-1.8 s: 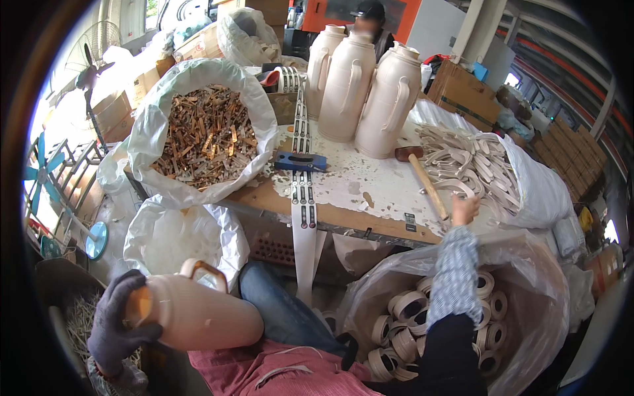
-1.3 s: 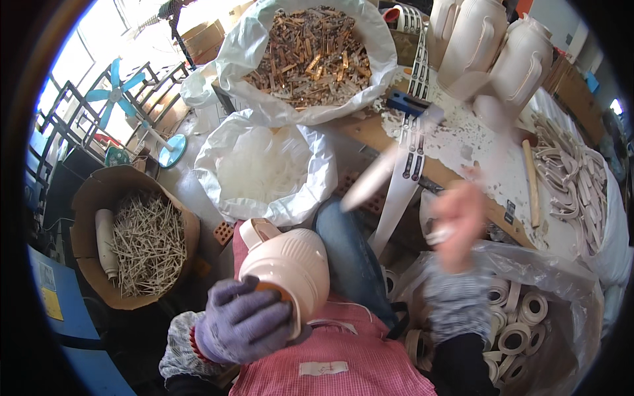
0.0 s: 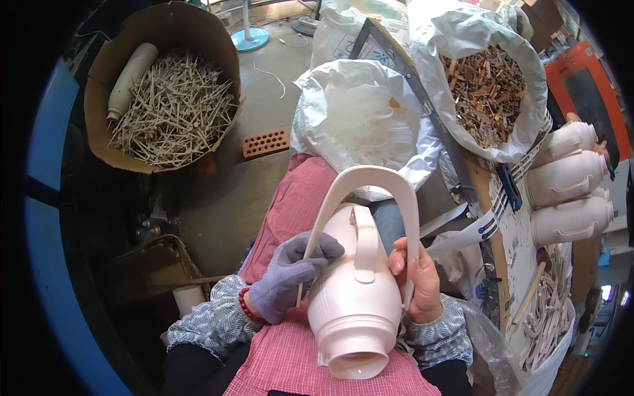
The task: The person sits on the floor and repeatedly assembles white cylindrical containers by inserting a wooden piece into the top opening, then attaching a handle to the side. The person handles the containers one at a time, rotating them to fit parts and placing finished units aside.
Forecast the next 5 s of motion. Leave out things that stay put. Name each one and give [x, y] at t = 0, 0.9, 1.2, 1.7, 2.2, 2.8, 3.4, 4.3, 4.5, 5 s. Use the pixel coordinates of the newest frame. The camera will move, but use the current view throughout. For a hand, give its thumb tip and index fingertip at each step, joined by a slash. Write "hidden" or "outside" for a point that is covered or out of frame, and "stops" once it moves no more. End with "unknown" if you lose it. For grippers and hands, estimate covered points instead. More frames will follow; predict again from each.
pale pink thermos shell: [354, 289] [370, 274] [393, 190] [574, 234] [576, 222] stops
pale pink thermos shell: hidden [150, 329] [165, 296] [210, 218] [280, 133] [297, 247] [208, 240] [459, 182] [447, 185] [434, 205]
pink U-shaped carrying handle: [367, 176] [423, 121] hidden hidden hidden hidden hidden hidden hidden hidden
translucent plastic ring: hidden hidden hidden hidden hidden hidden hidden [489, 194] [458, 207] hidden
left hand: [324, 262]/[339, 250] [326, 222]/[328, 204] [230, 241]/[245, 225] [178, 272]/[174, 269] [239, 228]/[243, 225] [266, 287]/[234, 201] [120, 221]/[108, 206] [457, 218]/[492, 163] [446, 233]/[485, 180] [425, 251]/[471, 232]
right hand: [413, 261]/[396, 244] [436, 193]/[430, 156] [428, 153]/[428, 140] [583, 252]/[580, 254] [443, 185]/[447, 164] [322, 284]/[326, 186] [365, 157]/[367, 156] [479, 207]/[483, 193] [454, 220]/[457, 216] [431, 255]/[432, 249]

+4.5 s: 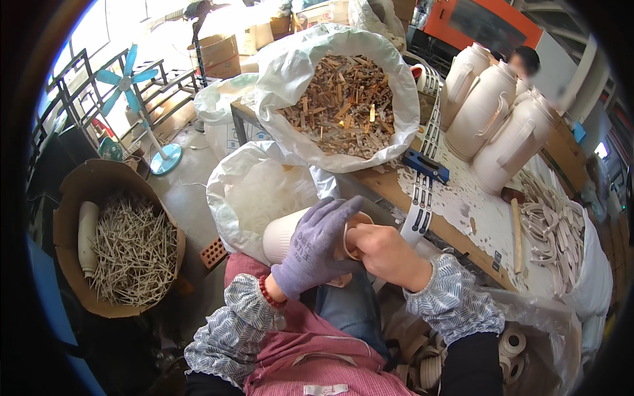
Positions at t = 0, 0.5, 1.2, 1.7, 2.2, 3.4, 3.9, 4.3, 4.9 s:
pale pink thermos shell: [307, 238] [311, 258] [328, 264] [312, 253] [271, 295] [260, 292] [255, 303] [266, 332] [309, 332]
small black label sticker: hidden hidden hidden hidden [425, 206] [264, 282] [230, 308] hidden hidden
small copper-coloured trim plate: hidden hidden hidden hidden hidden hidden hidden [345, 123] [288, 252]
left hand: [356, 264]/[355, 202] [339, 292]/[367, 256] [349, 304]/[369, 276] [301, 278]/[287, 261] [242, 218]/[234, 211] [258, 285]/[249, 240] [268, 243]/[262, 224] [207, 301]/[211, 306] [283, 303]/[286, 291]
right hand: [351, 251]/[352, 247] [354, 288]/[352, 283] [361, 300]/[358, 294] [419, 212]/[419, 200] [424, 208]/[425, 203] [272, 278]/[278, 275] [251, 294]/[245, 281] [350, 124]/[343, 120] [296, 256]/[291, 249]

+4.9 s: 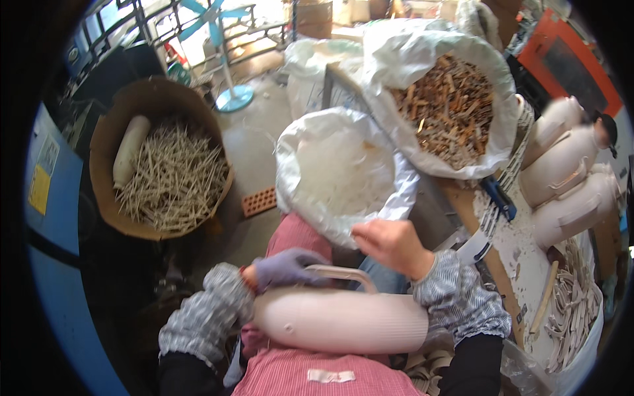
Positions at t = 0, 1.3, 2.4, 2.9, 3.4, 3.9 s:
pale pink thermos shell: [339, 319] [347, 303] [332, 299] [354, 300] [465, 282] [450, 275]
wooden-handled mallet: [546, 291] [546, 291] [546, 291] [546, 291] [553, 268] [510, 244]
small copper-coloured trim plate: hidden hidden [317, 329] [426, 288] [497, 244] hidden
left hand: [326, 282]/[330, 269] [328, 313]/[338, 291] [300, 337]/[310, 318] [322, 330]/[333, 307] [434, 216]/[437, 211] [418, 204]/[429, 192]
right hand: [359, 240]/[357, 231] [451, 120]/[451, 119] [328, 337]/[328, 331] [344, 334]/[348, 313] [545, 260]/[557, 261] [501, 250]/[506, 252]

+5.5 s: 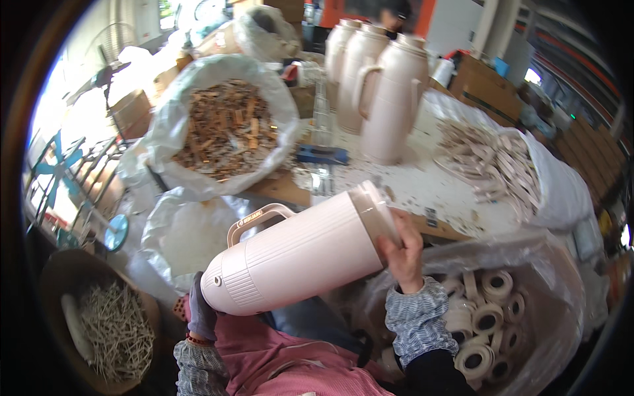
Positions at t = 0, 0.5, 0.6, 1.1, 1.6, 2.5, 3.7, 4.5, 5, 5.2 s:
pale pink thermos shell: [292, 255] [247, 283] [223, 269] [226, 302] [262, 330] [246, 345] [174, 360] [401, 116] [385, 87] [385, 87]
pale pink thermos shell: hidden hidden hidden hidden hidden hidden hidden hidden [186, 322] [196, 309]
pink U-shaped carrying handle: hidden hidden hidden hidden [416, 170] [242, 259] hidden hidden hidden hidden
round pink base cap with dark centre: [380, 220] [292, 248] [295, 230] hidden hidden hidden hidden hidden hidden hidden
left hand: [206, 280]/[215, 281] [196, 304]/[206, 296] [164, 303]/[167, 287] [183, 322]/[173, 259] [236, 394]/[240, 365] [233, 328]/[226, 323] [162, 366]/[152, 356] outside [208, 339]/[204, 336] [207, 328]/[194, 307]
right hand: [375, 236]/[383, 210] [297, 292]/[294, 266] [291, 249]/[293, 232] [402, 168]/[399, 164] [426, 184]/[428, 185] [280, 305]/[270, 303] [247, 242]/[255, 245] [413, 121]/[421, 121] [269, 278]/[250, 244] [254, 320]/[248, 312]

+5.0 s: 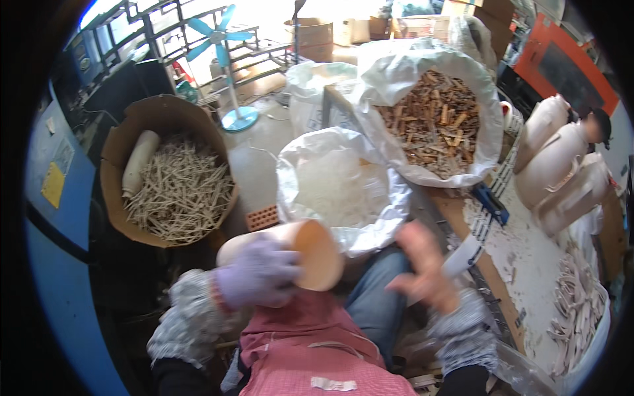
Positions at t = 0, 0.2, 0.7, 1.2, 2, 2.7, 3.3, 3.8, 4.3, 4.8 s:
pale pink thermos shell: [282, 257] [306, 255] [221, 262] [224, 243] [318, 210] [368, 238] [402, 263] [324, 275] [309, 270] [298, 266]
translucent plastic ring: hidden hidden hidden hidden [400, 205] [400, 253] hidden hidden hidden hidden
small black label sticker: hidden hidden hidden hidden hidden hidden [472, 255] [472, 249] [452, 257] [303, 263]
left hand: [292, 287]/[291, 281] [317, 287]/[329, 265] [116, 252]/[119, 217] [159, 211]/[157, 227] [334, 255]/[353, 232] [397, 275]/[422, 223] [382, 283]/[399, 264] [310, 182]/[298, 185] [289, 222]/[290, 189] [293, 238]/[297, 215]
right hand: [392, 274]/[402, 236] [343, 296]/[342, 284] [313, 266]/[297, 258] [354, 200]/[358, 198] [407, 202]/[401, 204] [396, 266]/[398, 259] [474, 250]/[476, 238] [475, 247]/[479, 240] [447, 259]/[450, 257] [314, 260]/[319, 259]

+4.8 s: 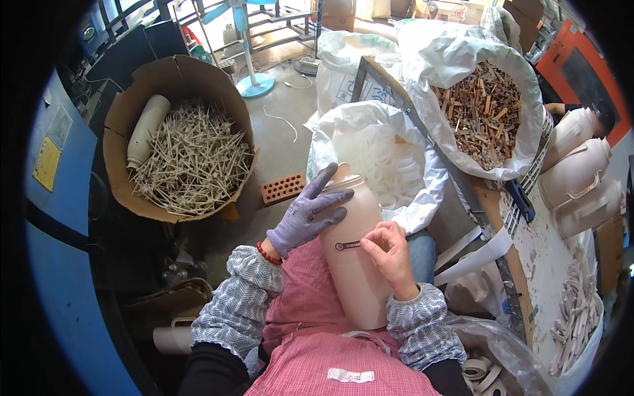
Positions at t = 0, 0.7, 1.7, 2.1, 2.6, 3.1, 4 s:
pale pink thermos shell: [357, 250] [366, 254] [374, 308] [378, 308] [371, 311] [368, 310] [393, 302]
small copper-coloured trim plate: hidden hidden [425, 183] [390, 229] [376, 257] [369, 261] hidden
left hand: [343, 218]/[350, 193] [328, 233]/[339, 194] [360, 273]/[356, 258] [378, 254]/[384, 233] [371, 261]/[376, 233] [360, 265]/[362, 258] [374, 294]/[378, 272]
right hand: [362, 243]/[366, 242] [362, 233]/[375, 229] [426, 195]/[429, 190] [379, 241]/[377, 239] [386, 265]/[388, 254] [380, 271]/[383, 265] [470, 149]/[471, 145]

